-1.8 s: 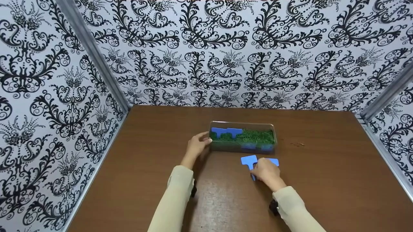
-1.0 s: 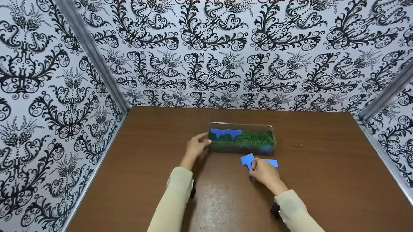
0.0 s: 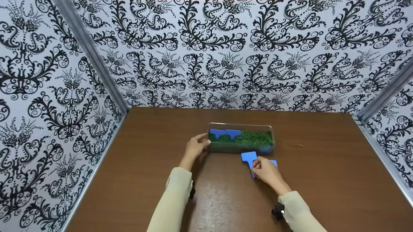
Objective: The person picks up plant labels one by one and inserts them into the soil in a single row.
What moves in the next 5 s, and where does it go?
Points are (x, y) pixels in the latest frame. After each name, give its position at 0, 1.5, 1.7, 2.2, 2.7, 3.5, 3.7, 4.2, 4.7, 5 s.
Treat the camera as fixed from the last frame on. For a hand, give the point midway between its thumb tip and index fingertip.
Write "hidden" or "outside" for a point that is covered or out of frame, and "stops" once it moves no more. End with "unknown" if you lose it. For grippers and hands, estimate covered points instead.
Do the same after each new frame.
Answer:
blue T-shaped plant label: (250, 159) (250, 156) (250, 156) (251, 155) (251, 153) (251, 150) (251, 149) (250, 147) (249, 144) (250, 143)
right hand: (254, 170) (255, 166) (255, 165) (255, 164) (255, 161) (254, 158) (255, 157) (254, 155) (253, 153) (253, 151)

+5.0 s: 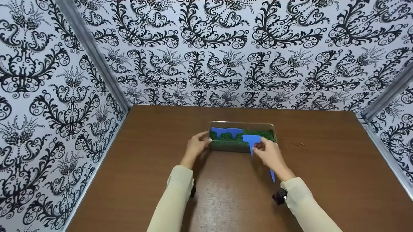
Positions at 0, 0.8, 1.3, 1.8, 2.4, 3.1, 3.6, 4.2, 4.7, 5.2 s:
blue T-shaped plant label: (252, 141) (253, 136) (253, 134) (254, 133) stops
right hand: (254, 149) (255, 145) (256, 143) (256, 140) (256, 138) (255, 136) stops

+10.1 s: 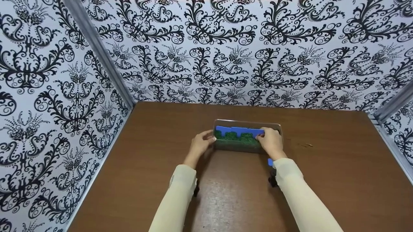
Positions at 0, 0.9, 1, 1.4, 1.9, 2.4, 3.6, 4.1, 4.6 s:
right hand: (258, 137) (263, 134) (264, 134) (265, 133) (268, 133) (272, 133) (277, 141) (280, 145) (281, 149)

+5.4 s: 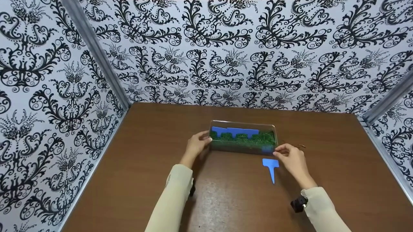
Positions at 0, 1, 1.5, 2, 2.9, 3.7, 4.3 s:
right hand: (277, 153) (277, 158) (277, 159) (275, 162) (275, 167) (275, 173) (274, 175)

